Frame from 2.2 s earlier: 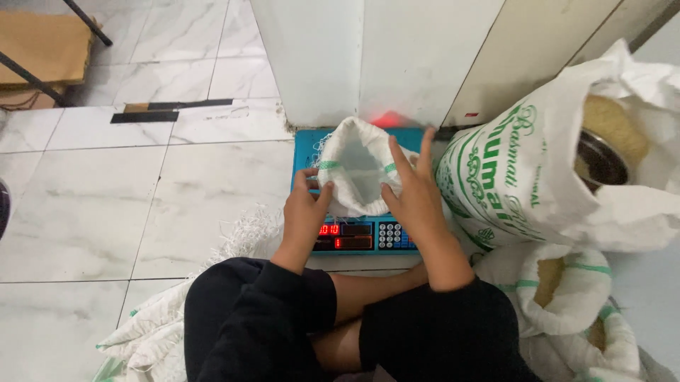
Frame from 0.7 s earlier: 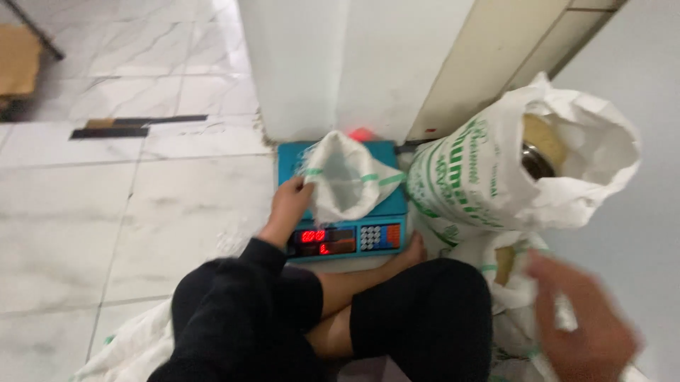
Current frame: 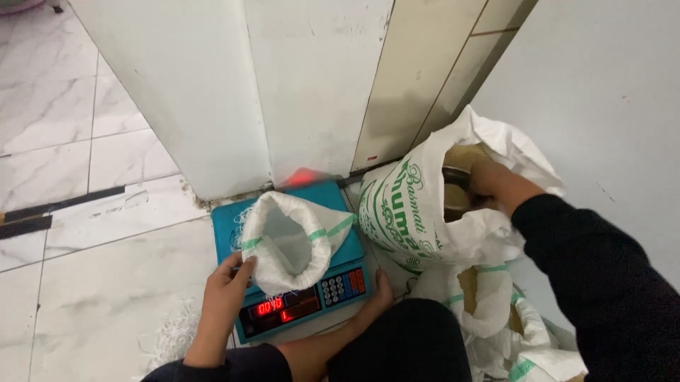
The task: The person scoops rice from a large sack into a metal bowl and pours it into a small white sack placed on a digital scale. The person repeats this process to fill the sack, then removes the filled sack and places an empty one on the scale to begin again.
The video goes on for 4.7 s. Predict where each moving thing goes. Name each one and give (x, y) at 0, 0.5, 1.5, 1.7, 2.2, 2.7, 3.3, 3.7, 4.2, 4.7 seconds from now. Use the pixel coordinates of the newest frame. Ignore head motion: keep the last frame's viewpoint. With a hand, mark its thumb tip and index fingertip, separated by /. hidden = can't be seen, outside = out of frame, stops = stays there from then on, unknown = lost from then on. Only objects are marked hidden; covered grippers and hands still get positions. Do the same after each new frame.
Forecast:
metal bowl: (459, 189) (466, 153) (468, 185) (473, 181) (507, 154) (472, 149) (287, 223) (297, 233) stops
left hand: (253, 256)/(252, 251) (251, 255)/(253, 251) (253, 252)/(253, 248) (253, 253)/(253, 247) (247, 246)/(253, 241) (250, 243)/(246, 252) (253, 246)/(253, 238) (250, 254)/(248, 241) (257, 253)/(254, 240) (264, 258)/(261, 244)
right hand: (476, 175)/(476, 171) (468, 163)/(463, 142) (471, 196)/(472, 196) (480, 191)/(483, 195) (533, 172)/(528, 157) (510, 173)/(497, 144) (309, 239)/(306, 213) (321, 234)/(321, 212) (306, 230)/(302, 206) (304, 232)/(294, 202)

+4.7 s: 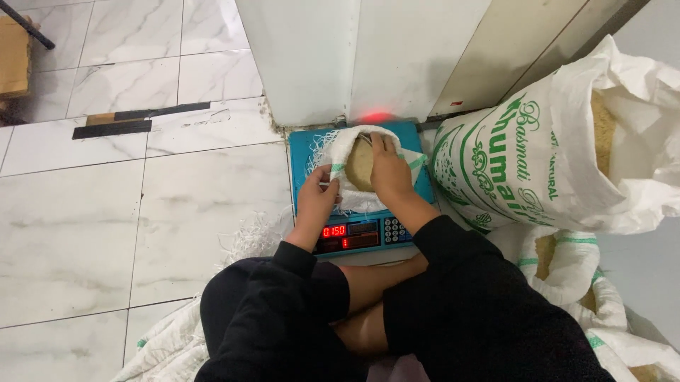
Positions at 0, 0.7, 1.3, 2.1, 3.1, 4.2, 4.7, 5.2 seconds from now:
metal bowl: (368, 159) (368, 155) (368, 149) (407, 146) (500, 283) hidden hidden (603, 127)
left hand: (337, 180)/(334, 168) (338, 178)/(331, 165) (337, 177)/(328, 165) (333, 175)/(322, 163) (298, 201)/(298, 192) (304, 205)/(308, 194) stops
right hand: (378, 163)/(373, 130) (379, 166)/(366, 129) (386, 160)/(358, 130) (427, 170)/(449, 132) (522, 295)/(506, 271) (590, 134)/(579, 128) (590, 157)/(587, 142) (622, 153)/(620, 133)

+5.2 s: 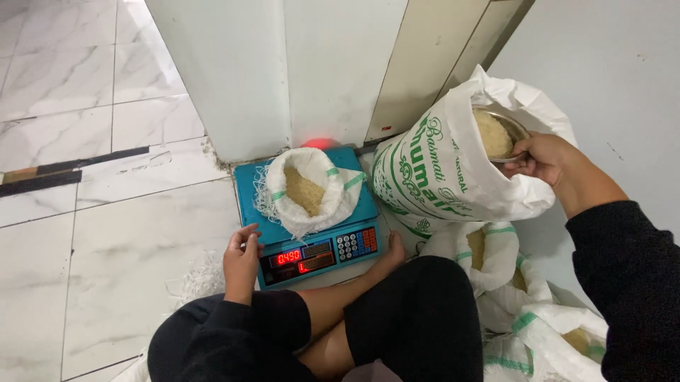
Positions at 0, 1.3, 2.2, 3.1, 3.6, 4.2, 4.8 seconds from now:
metal bowl: (497, 136) (380, 150) (304, 180) (294, 178) (291, 171) (337, 144) (379, 257)
left hand: (252, 234)/(257, 226) (275, 218)/(278, 200) (282, 221)/(270, 193) (282, 221)/(267, 193) (280, 219)/(265, 192) (277, 219)/(264, 194) (302, 193)/(293, 182)
right hand: (515, 154)/(510, 139) (409, 171)/(394, 137) (317, 174)/(311, 152) (311, 180)/(291, 149) (324, 175)/(286, 150) (353, 164)/(367, 122) (398, 266)/(401, 240)

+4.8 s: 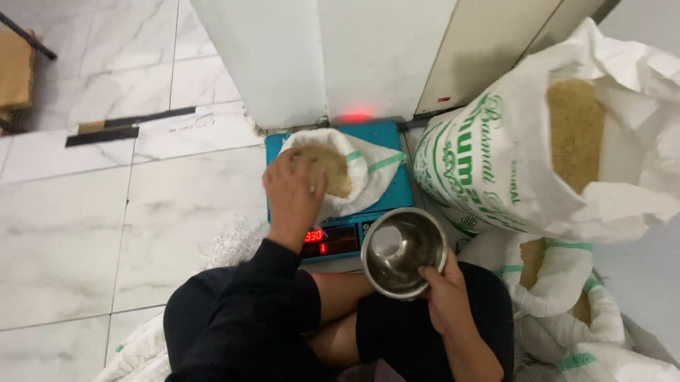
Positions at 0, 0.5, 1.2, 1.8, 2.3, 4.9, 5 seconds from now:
metal bowl: (404, 253) (396, 254) (397, 252) (397, 254) (391, 277) hidden hidden
small white sack with green stripe: (338, 172) (351, 161) (334, 157) (347, 164) (343, 165) (342, 179) (342, 179)
left hand: (323, 174)/(314, 160) (365, 107)/(352, 125) (294, 154)/(257, 140) (317, 137)/(311, 147) (311, 157)/(290, 132) (239, 224)/(248, 214) (241, 223)/(250, 214)
right hand: (423, 267)/(432, 237) (417, 268)/(440, 226) (416, 266)/(427, 231) (416, 268)/(423, 233) (401, 250)/(395, 225) unknown

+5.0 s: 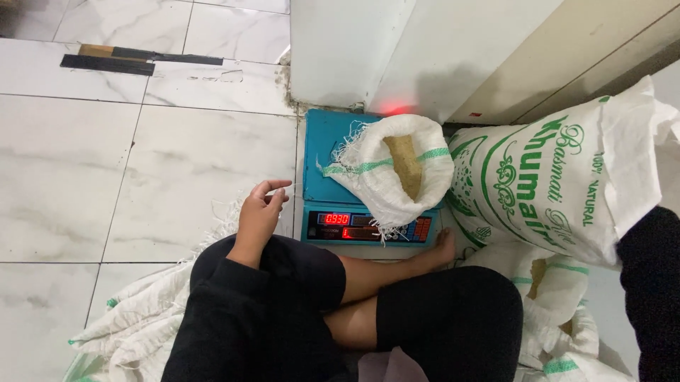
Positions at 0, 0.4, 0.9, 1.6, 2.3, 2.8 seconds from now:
metal bowl: hidden hidden hidden (636, 167) outside (493, 117)
left hand: (282, 192)/(292, 184) (281, 190)/(291, 183) (280, 194)/(290, 187) (282, 191)/(292, 188) (367, 164)/(345, 158) (371, 139)/(367, 152)
right hand: (661, 186)/(646, 176) (632, 182)/(621, 172) (592, 195)/(588, 183) (646, 198)/(639, 189) outside (522, 141)/(511, 141)

